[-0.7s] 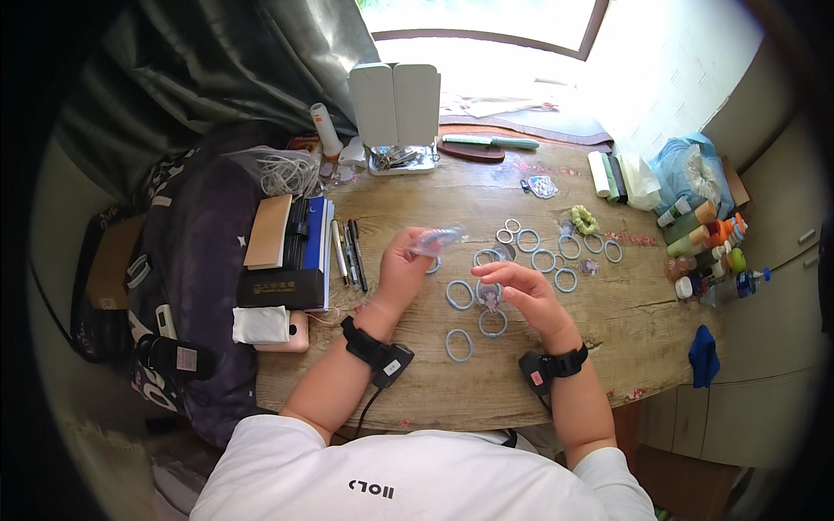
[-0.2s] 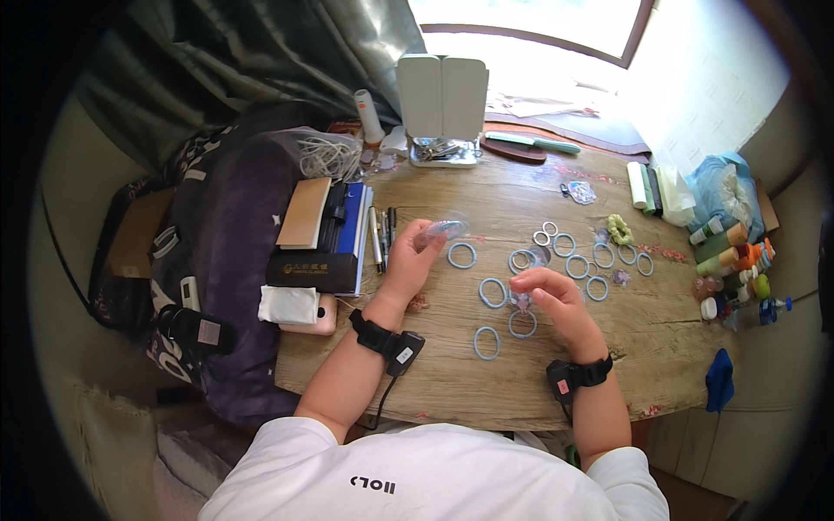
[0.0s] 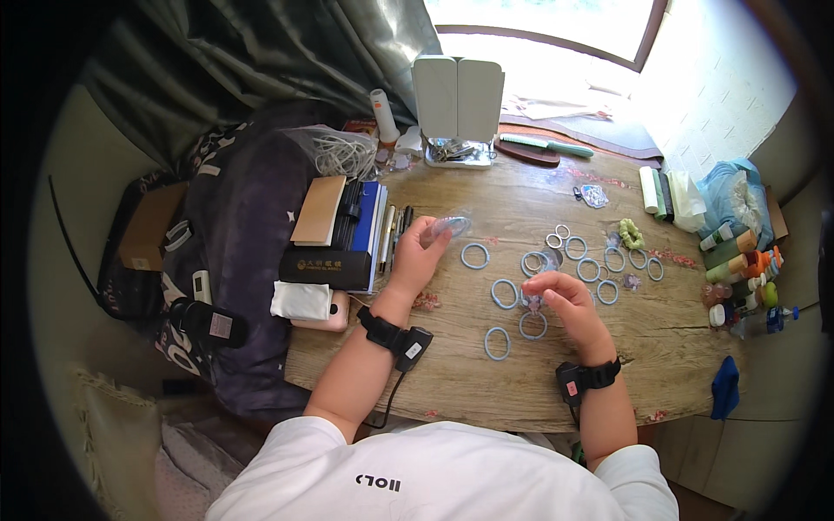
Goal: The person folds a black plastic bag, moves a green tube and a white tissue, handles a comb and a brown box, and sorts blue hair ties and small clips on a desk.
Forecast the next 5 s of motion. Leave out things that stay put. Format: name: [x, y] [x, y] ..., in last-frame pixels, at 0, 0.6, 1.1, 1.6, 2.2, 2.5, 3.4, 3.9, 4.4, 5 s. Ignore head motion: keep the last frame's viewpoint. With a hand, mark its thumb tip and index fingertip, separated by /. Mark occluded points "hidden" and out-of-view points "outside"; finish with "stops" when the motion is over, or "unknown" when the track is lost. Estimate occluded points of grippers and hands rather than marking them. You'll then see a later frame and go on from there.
bunch of blue and clear hair ties: [450, 227] [456, 229] [471, 247] [465, 252] [474, 256] [478, 263] [496, 251] [485, 257] [482, 253] [481, 250]
left hand: [451, 233]/[448, 230] [451, 233]/[449, 227] [458, 237]/[460, 229] [440, 220]/[454, 224] [446, 222]/[468, 222] [455, 226]/[480, 226] [476, 243]/[491, 242] [464, 242]/[482, 244] [459, 244]/[465, 240] [455, 244]/[462, 235]
right hand: [545, 294]/[532, 288] [528, 295]/[522, 285] [519, 258]/[520, 232] [502, 258]/[497, 253] [512, 249]/[493, 248] [503, 262]/[497, 251] [518, 248]/[529, 241] [505, 270]/[515, 258] [501, 271]/[511, 257] [502, 268]/[508, 254]

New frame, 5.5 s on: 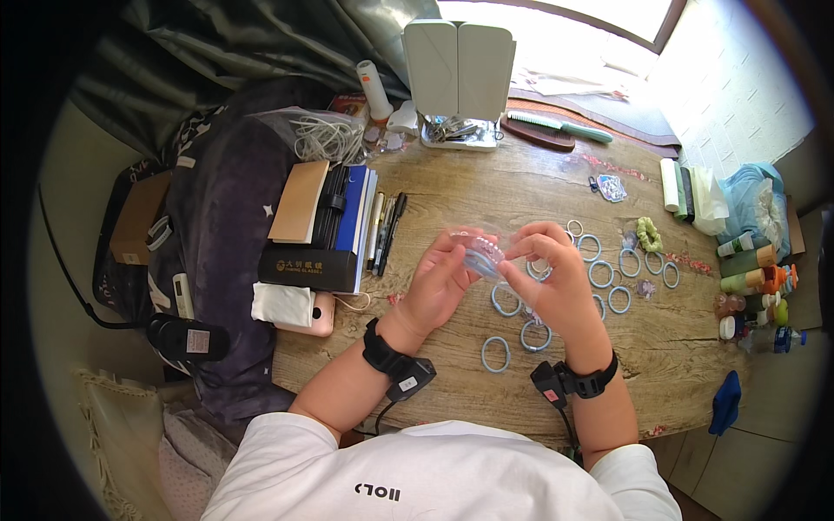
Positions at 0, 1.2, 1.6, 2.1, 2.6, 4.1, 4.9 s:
bunch of blue and clear hair ties: [483, 258] [480, 280] [486, 287] [489, 286] [468, 270] [462, 261] [482, 275]
single light blue hair tie: hidden hidden hidden hidden hidden [504, 268] [546, 264]
left hand: [456, 247]/[474, 232] [464, 240]/[490, 230] [475, 248]/[501, 235] [476, 248]/[508, 240] [452, 232]/[486, 224] [438, 220]/[466, 211] [468, 272]/[485, 232]
right hand: [506, 269]/[512, 255] [503, 286]/[508, 260] [500, 283]/[505, 261] [498, 286]/[511, 269] [517, 268]/[521, 245] [505, 288]/[512, 279] [568, 263]/[564, 253]

